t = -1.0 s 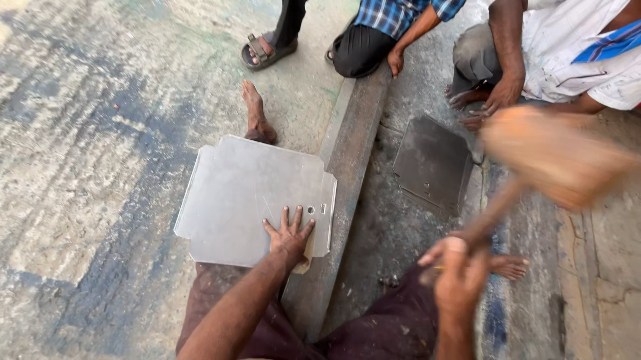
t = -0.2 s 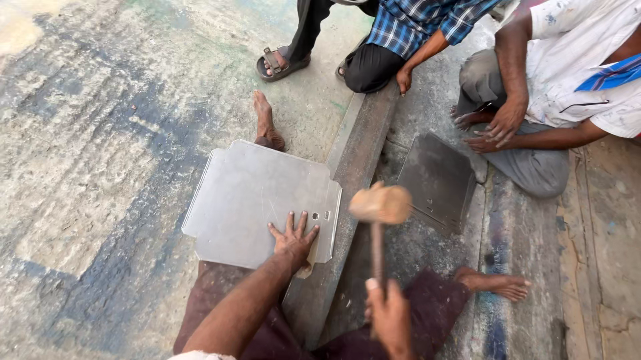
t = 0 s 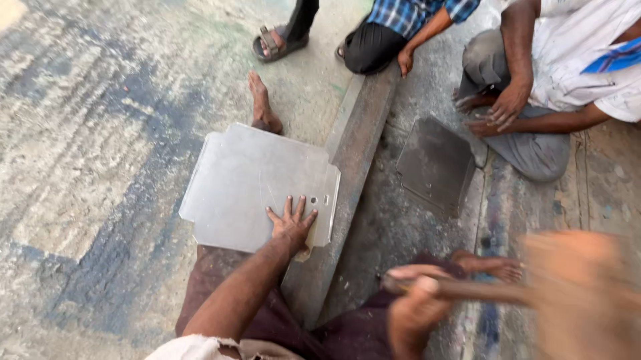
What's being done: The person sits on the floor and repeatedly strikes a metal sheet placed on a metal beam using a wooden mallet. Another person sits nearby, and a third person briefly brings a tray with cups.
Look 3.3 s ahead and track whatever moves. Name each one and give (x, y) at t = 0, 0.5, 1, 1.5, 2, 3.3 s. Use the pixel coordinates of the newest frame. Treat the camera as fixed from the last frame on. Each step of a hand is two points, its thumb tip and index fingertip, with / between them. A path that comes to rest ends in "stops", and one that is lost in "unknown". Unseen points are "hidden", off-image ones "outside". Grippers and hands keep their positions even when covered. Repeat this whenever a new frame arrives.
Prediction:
wooden mallet: (571, 295) (389, 237) (358, 233) (434, 237) (394, 194) (358, 216)
left hand: (305, 256)/(316, 211) (305, 254)/(316, 208) (307, 259)/(317, 211) (305, 263)/(316, 218) (299, 264)/(313, 219) (284, 240)/(266, 226)
right hand: (412, 273)/(412, 269) (366, 276)/(369, 279) (354, 293)/(355, 303) (375, 294)/(370, 295) (366, 248)/(367, 257) (351, 264)/(348, 278)

